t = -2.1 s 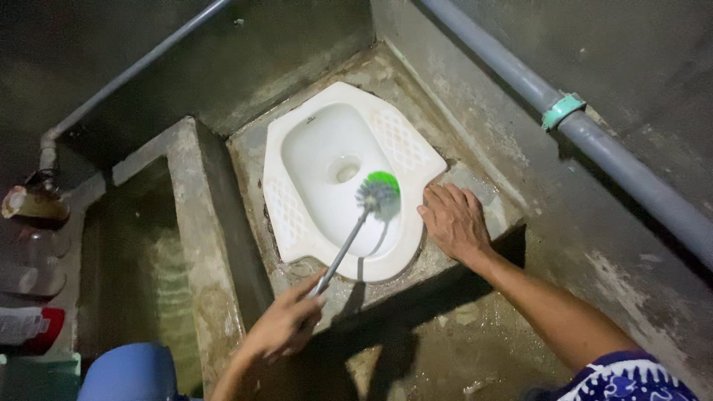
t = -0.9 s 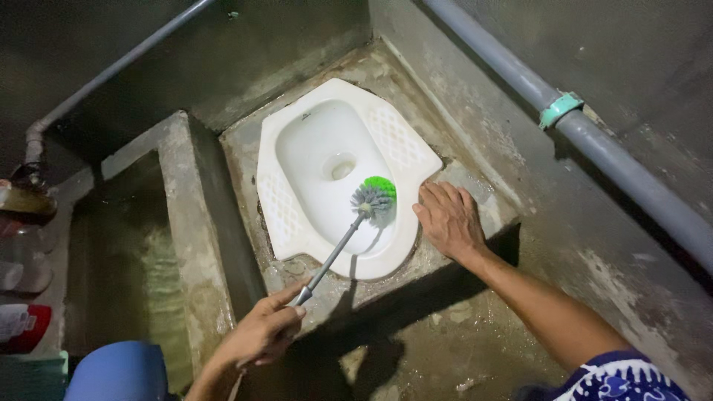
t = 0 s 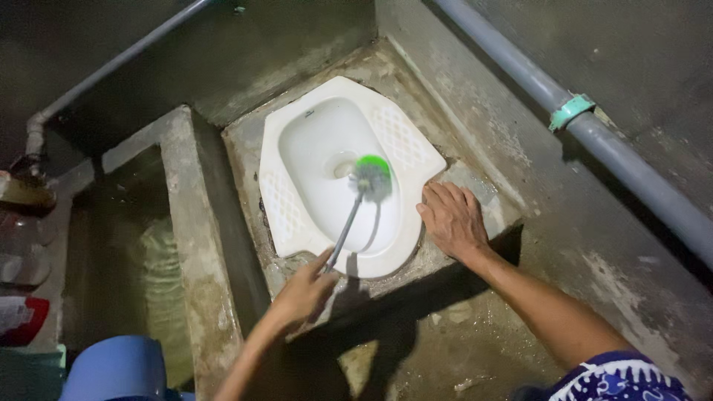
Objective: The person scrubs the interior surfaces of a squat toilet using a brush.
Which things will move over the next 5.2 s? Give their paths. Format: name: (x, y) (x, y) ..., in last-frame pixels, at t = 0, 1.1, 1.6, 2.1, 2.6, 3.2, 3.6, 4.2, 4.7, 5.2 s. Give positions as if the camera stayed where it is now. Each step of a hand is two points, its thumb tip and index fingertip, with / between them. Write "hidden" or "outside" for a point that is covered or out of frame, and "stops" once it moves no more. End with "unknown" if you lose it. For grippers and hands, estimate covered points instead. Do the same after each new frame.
gray toilet brush with green and gray bristles: (355, 207) (355, 239) (357, 200) (356, 210) (348, 247) (352, 240) (358, 201) (353, 202) (349, 240) (347, 233)
left hand: (337, 272)/(335, 239) (306, 323)/(313, 288) (355, 260)/(346, 232) (340, 279)/(337, 250) (293, 332)/(300, 296) (307, 318)/(313, 280) (357, 260)/(346, 231) (343, 270)/(338, 239) (288, 325)/(297, 292) (298, 308)/(306, 271)

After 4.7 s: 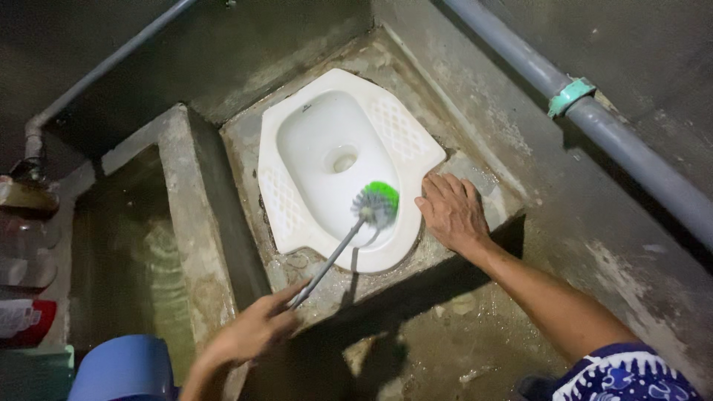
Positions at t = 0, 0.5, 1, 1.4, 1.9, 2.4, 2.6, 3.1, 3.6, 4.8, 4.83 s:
gray toilet brush with green and gray bristles: (349, 236) (346, 229) (350, 198) (346, 240) (347, 240) (351, 202) (347, 235) (354, 201) (350, 190) (344, 235) (344, 229)
left hand: (290, 322)/(298, 289) (299, 305)/(306, 269) (344, 269)/(337, 233) (299, 318)/(306, 281) (306, 317)/(311, 277) (353, 260)/(343, 229) (299, 317)/(311, 279) (339, 276)/(334, 244) (348, 251)/(339, 220) (316, 306)/(319, 266) (320, 297)/(322, 259)

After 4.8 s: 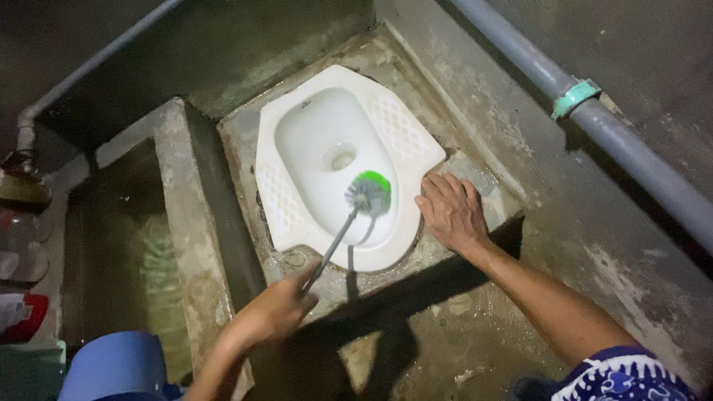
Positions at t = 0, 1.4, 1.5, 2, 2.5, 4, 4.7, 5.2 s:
gray toilet brush with green and gray bristles: (345, 227) (343, 230) (339, 206) (338, 253) (348, 229) (345, 241) (350, 214) (329, 148)
left hand: (320, 294)/(322, 257) (311, 301)/(319, 266) (320, 268)/(324, 236) (286, 338)/(298, 292) (318, 306)/(320, 266) (279, 328)/(298, 282) (307, 290)/(312, 258) (333, 194)/(322, 175)

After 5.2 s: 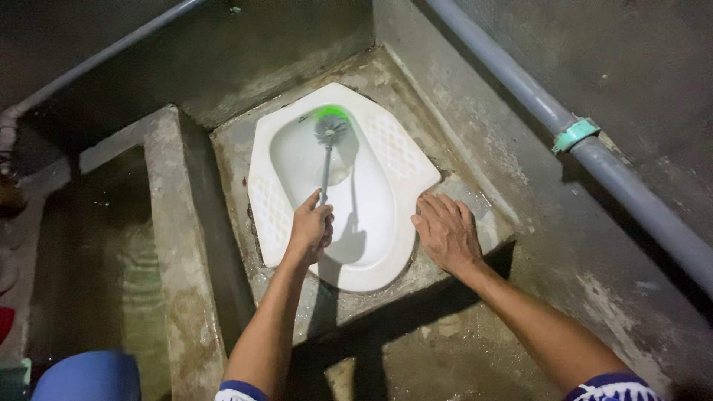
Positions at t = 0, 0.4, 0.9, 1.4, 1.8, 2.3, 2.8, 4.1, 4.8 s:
gray toilet brush with green and gray bristles: (326, 165) (309, 176) (345, 185) (343, 210) (349, 213) (348, 207) (351, 234) (344, 244) (345, 244)
left hand: (329, 211)/(318, 190) (322, 209)/(317, 195) (349, 235)/(337, 212) (334, 272)/(327, 241) (329, 290)/(327, 256) (349, 267)/(336, 237) (315, 317)/(317, 279) (291, 324)/(300, 284) (295, 328)/(304, 289)

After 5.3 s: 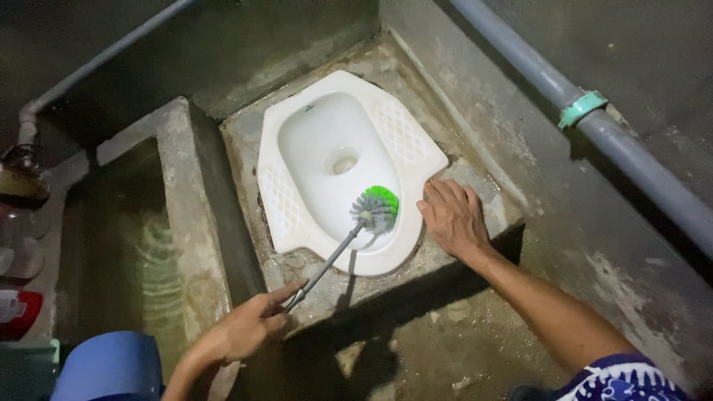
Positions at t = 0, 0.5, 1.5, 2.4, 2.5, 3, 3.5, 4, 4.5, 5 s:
gray toilet brush with green and gray bristles: (348, 239) (345, 197) (345, 251) (341, 202) (342, 202) (339, 221) (346, 256) (343, 227) (335, 200) (336, 236)
left hand: (284, 319)/(297, 284) (341, 254)/(336, 221) (296, 336)/(308, 290) (329, 267)/(332, 233) (335, 263)/(332, 230) (316, 281)/(325, 249) (284, 339)/(314, 291) (316, 294)/(325, 259) (328, 252)/(323, 226) (296, 305)/(311, 269)

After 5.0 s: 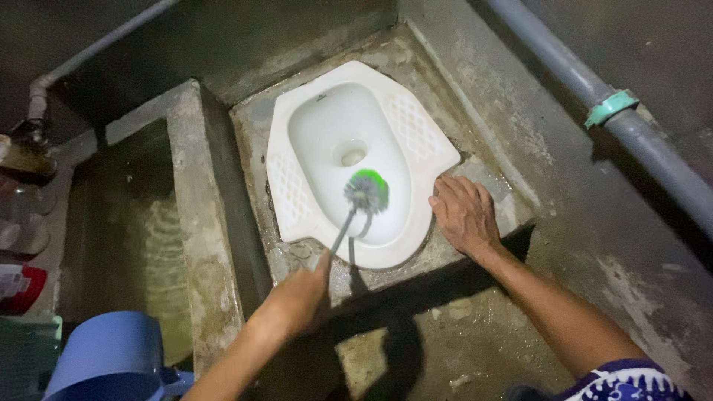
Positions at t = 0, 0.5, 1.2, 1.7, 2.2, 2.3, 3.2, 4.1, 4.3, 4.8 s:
gray toilet brush with green and gray bristles: (345, 226) (349, 239) (346, 231) (336, 207) (331, 193) (327, 196) (336, 250) (326, 208) (318, 192) (325, 200)
left hand: (303, 292)/(319, 258) (296, 308)/(322, 266) (293, 298)/(319, 255) (312, 258)/(319, 238) (316, 238)/(317, 212) (308, 241)/(311, 218) (287, 317)/(300, 275) (309, 251)/(307, 228) (298, 229)/(300, 207) (307, 234)/(305, 217)

